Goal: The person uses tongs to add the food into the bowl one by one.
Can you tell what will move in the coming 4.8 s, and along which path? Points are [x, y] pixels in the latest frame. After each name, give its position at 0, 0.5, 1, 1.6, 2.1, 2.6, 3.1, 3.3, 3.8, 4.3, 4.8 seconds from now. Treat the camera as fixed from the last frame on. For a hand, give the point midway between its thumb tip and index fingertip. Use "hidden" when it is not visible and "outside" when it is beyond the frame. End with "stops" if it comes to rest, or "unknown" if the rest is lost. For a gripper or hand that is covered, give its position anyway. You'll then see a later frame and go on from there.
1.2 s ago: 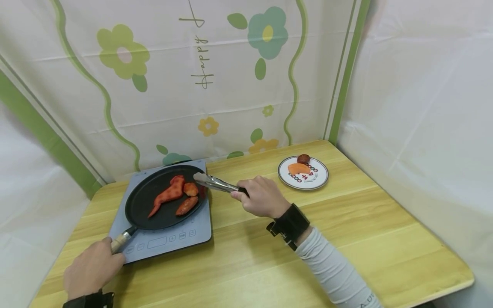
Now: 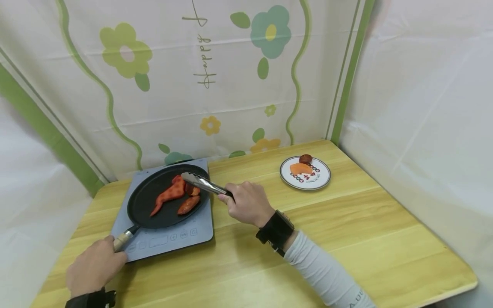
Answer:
metal tongs: [206, 185] [196, 192] [178, 206] [172, 208] [174, 203] [180, 212] [178, 210] [178, 217] [175, 216] [183, 201] [192, 191]
dark red curved sausage: [189, 187] [176, 200] [164, 212] [160, 217] [164, 215] [158, 220] [158, 221] [159, 218] [162, 209] stops
right hand: [224, 199] [214, 206] [195, 217] [189, 219] [190, 214] [201, 224] [197, 223] [198, 227] [195, 224] [200, 213] [208, 204]

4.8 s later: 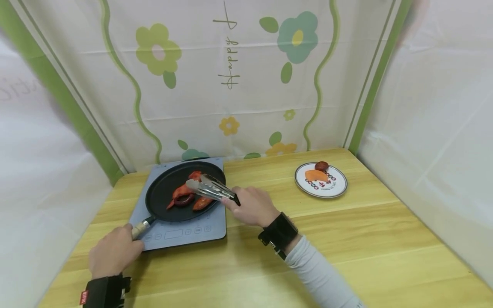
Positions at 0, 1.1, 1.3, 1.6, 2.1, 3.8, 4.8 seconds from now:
metal tongs: [212, 189] [233, 194] [237, 195] [245, 195] [258, 201] [325, 196] [332, 188]
right hand: [226, 203] [245, 203] [251, 204] [258, 206] [273, 211] [337, 208] [346, 202]

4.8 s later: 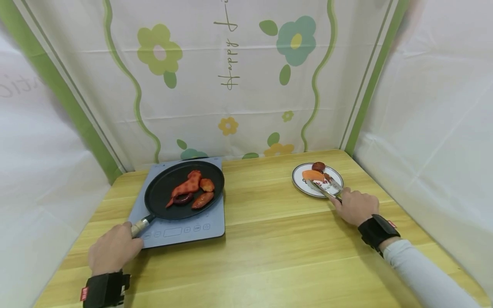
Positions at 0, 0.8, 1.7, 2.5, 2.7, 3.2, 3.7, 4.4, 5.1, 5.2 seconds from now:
metal tongs: [329, 187] [321, 183] [319, 181] [318, 181] [319, 183] [318, 183] [318, 182] [317, 180] [314, 177] [313, 177]
right hand: [342, 201] [332, 198] [328, 197] [329, 199] [329, 200] [328, 200] [329, 201] [329, 199] [326, 194] [325, 194]

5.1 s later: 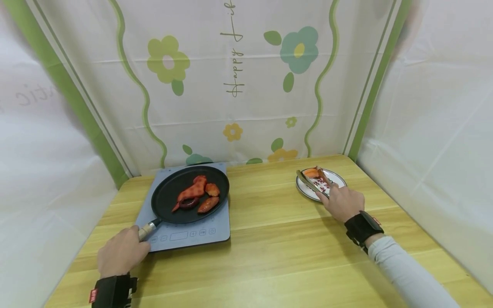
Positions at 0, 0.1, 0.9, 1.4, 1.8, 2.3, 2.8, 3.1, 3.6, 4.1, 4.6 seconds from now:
metal tongs: [317, 181] [317, 182] [314, 178] [312, 177] [308, 176] [300, 174] [296, 173] [292, 172] [284, 172] [273, 172] [266, 172]
orange food slice: [311, 173] [311, 173] [308, 169] [305, 168] [301, 166] [293, 164] [288, 164] [284, 163] [276, 162] [265, 162] [257, 162]
right hand: [329, 199] [329, 198] [327, 196] [324, 195] [320, 194] [313, 190] [308, 189] [305, 189] [296, 189] [285, 188] [279, 187]

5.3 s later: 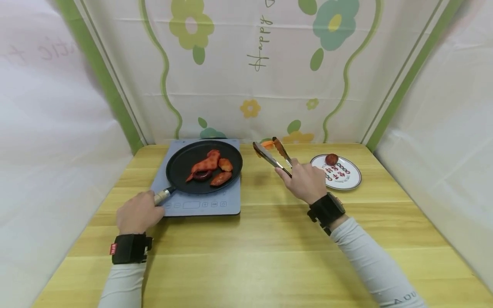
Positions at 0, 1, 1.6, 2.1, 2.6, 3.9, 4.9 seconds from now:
metal tongs: [276, 156] [255, 153] [244, 153] [231, 153] [219, 152] [193, 160] [192, 161]
orange food slice: [267, 144] [247, 142] [236, 142] [224, 143] [211, 144] [191, 155] [189, 161]
right hand: [287, 169] [267, 166] [255, 166] [244, 167] [231, 169] [205, 173] [202, 173]

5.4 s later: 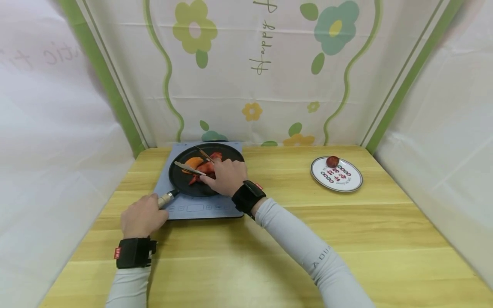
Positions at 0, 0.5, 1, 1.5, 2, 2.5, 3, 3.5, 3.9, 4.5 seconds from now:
metal tongs: [198, 164] [207, 167] [216, 169] [227, 169] [237, 170] [250, 165] [258, 162] [269, 157] [279, 156] [288, 154]
right hand: [209, 175] [220, 179] [228, 184] [238, 183] [247, 179] [259, 175] [268, 171] [280, 166] [288, 166] [298, 163]

